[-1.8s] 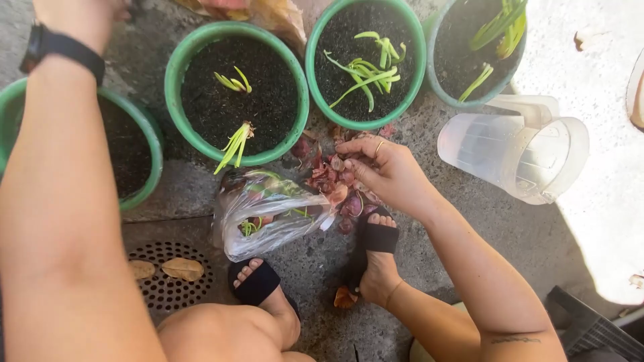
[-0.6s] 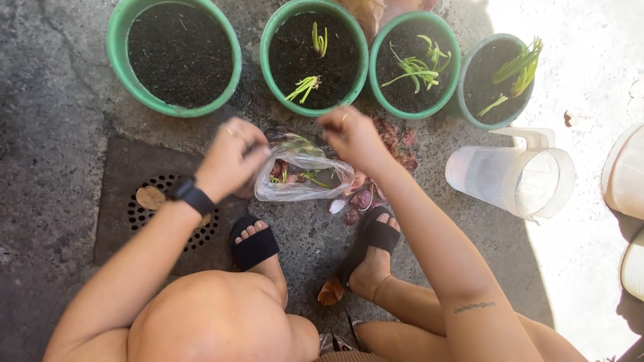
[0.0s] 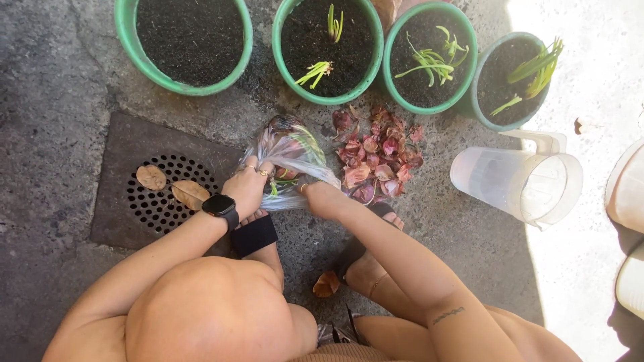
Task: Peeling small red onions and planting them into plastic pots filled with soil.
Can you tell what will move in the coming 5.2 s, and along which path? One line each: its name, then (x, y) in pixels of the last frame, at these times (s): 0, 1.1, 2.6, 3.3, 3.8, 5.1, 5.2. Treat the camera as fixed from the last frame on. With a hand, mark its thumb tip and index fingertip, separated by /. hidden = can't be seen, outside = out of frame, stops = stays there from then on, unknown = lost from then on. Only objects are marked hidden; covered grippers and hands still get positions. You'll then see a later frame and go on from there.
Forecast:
clear plastic bag of onions: (289, 163) (301, 167) (288, 169) (283, 169) (286, 159) (303, 163) (303, 163)
left hand: (258, 189)/(265, 174) (288, 159)/(282, 146) (272, 216)/(275, 203) (256, 216)/(248, 210) (265, 170)/(260, 174) (287, 151)/(283, 154) (291, 146)/(291, 149)
right hand: (310, 199)/(307, 197) (332, 155)/(319, 147) (309, 204)/(298, 203) (311, 174)/(311, 174) (311, 163)/(303, 162) (315, 153)/(298, 137) (305, 167)/(291, 140)

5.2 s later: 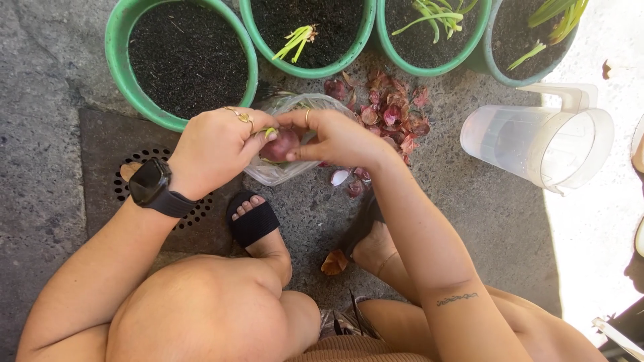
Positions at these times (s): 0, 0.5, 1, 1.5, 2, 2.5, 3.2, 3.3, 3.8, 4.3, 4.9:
sprouted red onion: (281, 143) (291, 143) (321, 148) (313, 134) (310, 143) (352, 129) (336, 140) (334, 141) (329, 128) (325, 121) (322, 148)
piece of red onion skin: hidden hidden hidden hidden hidden hidden hidden hidden (294, 104) (278, 103) hidden
left hand: (270, 130)/(271, 132) (286, 134)/(285, 123) (298, 125)/(295, 125) (305, 131)/(296, 120) (301, 131)/(290, 133) (292, 117)/(288, 127) (337, 122)/(337, 120) (333, 120)/(333, 121) (285, 93)/(286, 96) (282, 96)/(283, 93) (325, 140)/(331, 118)
right hand: (289, 152)/(270, 122) (288, 162)/(285, 116) (332, 149)/(315, 127) (299, 154)/(302, 114) (309, 157)/(306, 121) (363, 147)/(358, 103) (343, 146)/(332, 118) (335, 150)/(330, 119) (334, 151)/(331, 114) (323, 132)/(327, 100) (318, 160)/(319, 108)

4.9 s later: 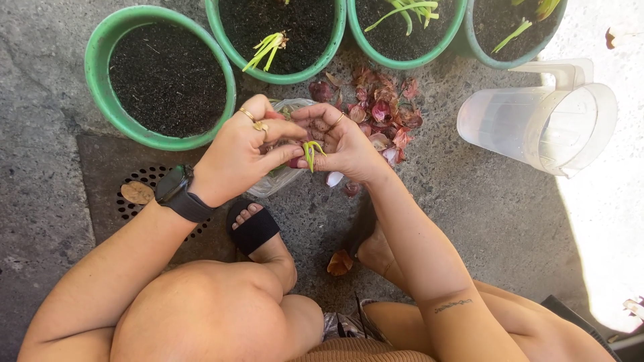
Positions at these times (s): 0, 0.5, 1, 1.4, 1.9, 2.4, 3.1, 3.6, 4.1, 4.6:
sprouted red onion: (300, 155) (302, 153) (286, 147) (286, 168) (297, 142) (291, 146) (290, 154) (292, 149) (289, 151) (292, 157)
piece of red onion skin: hidden hidden (263, 124) (241, 103) (258, 144) (260, 152) (256, 157) (260, 161) hidden hidden
left hand: (300, 147)/(304, 125) (302, 152)/(301, 150) (267, 120)/(268, 126) (223, 93)/(226, 91) (288, 147)/(271, 136) (278, 152)/(266, 144) (265, 155)/(258, 157) (276, 157)/(258, 157) (270, 155)/(265, 151) (261, 153)/(257, 155)
right hand: (298, 167)/(295, 114) (293, 172)/(289, 120) (289, 169)/(283, 119) (291, 183)/(269, 146) (291, 164)/(292, 123) (281, 164)/(279, 134) (283, 166)/(274, 141) (279, 167)/(279, 134) (277, 166)/(276, 137) (285, 178)/(287, 148)

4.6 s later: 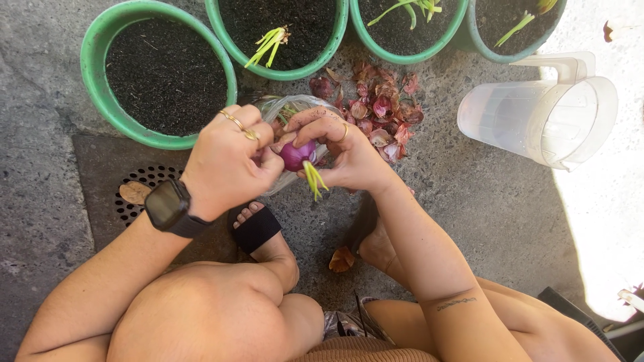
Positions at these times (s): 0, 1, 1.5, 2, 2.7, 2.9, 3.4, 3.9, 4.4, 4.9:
sprouted red onion: (297, 154) (389, 100) (405, 105) (464, 90) (294, 121) (277, 122) (285, 126) (281, 127) (285, 135) (372, 75)
piece of red onion skin: hidden (309, 144) (355, 124) (395, 106) hidden hidden hidden hidden hidden hidden
left hand: (265, 150)/(260, 152) (306, 124)/(314, 111) (377, 118)/(396, 106) (395, 111)/(406, 80) (170, 99)/(170, 88) (260, 141)/(243, 113) (275, 129)/(271, 121) (254, 117)/(251, 121) (271, 122)/(265, 137) (304, 133)/(297, 137)
right hand: (290, 175)/(292, 144) (419, 97)/(400, 81) (421, 92)/(406, 92) (485, 73)/(473, 83) (302, 105)/(287, 109) (293, 88)/(263, 126) (303, 111)/(283, 131) (293, 118)/(290, 115) (287, 140)/(286, 122) (372, 99)/(367, 55)

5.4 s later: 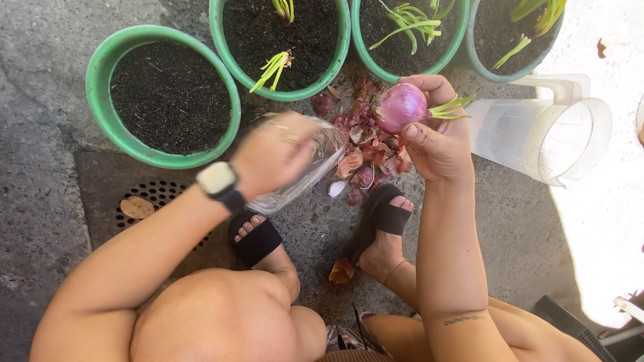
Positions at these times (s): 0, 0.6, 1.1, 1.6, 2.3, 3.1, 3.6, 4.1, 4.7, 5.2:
sprouted red onion: (401, 108) (345, 105) (331, 109) (323, 112) (296, 124) (180, 114) (186, 116) (190, 118) (195, 118) (195, 118)
left hand: (311, 150)/(325, 133) (239, 136)/(193, 105) (243, 135)/(202, 115) (244, 135)/(207, 125) (247, 143)/(204, 121) (134, 63)/(161, 117) (144, 67)/(153, 118) (118, 96)/(117, 129) (137, 125)/(151, 108) (192, 117)/(197, 103)
right hand: (406, 126)/(415, 83) (348, 124)/(352, 81) (332, 130)/(335, 87) (323, 134)/(326, 89) (294, 144)/(294, 96) (195, 132)/(174, 101) (186, 105)/(164, 89) (196, 112)/(184, 110) (217, 109)/(191, 103) (300, 145)/(284, 141)

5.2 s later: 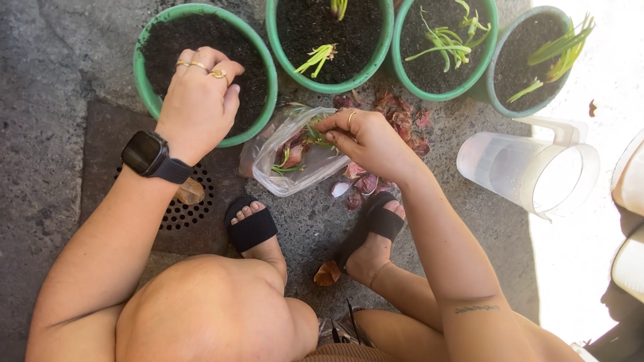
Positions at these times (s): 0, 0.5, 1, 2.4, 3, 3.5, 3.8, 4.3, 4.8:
clear plastic bag of onions: (297, 151) (306, 147) (304, 154) (308, 153) (311, 155) (314, 152) (317, 152) (301, 154) (325, 144)
left hand: (232, 88)/(240, 76) (273, 117)/(277, 107) (274, 154)/(293, 138) (275, 169)/(307, 128) (286, 169)/(313, 126) (284, 165)/(311, 124) (289, 157)/(308, 125) (307, 190)/(315, 182) (306, 137)/(319, 124)
right hand: (331, 134)/(316, 128) (305, 182)/(290, 182) (297, 195)/(295, 191) (328, 174)/(317, 177) (306, 175)/(297, 161) (315, 187)/(313, 178) (316, 202)/(313, 181) (324, 204)/(316, 198) (325, 165)/(315, 161)

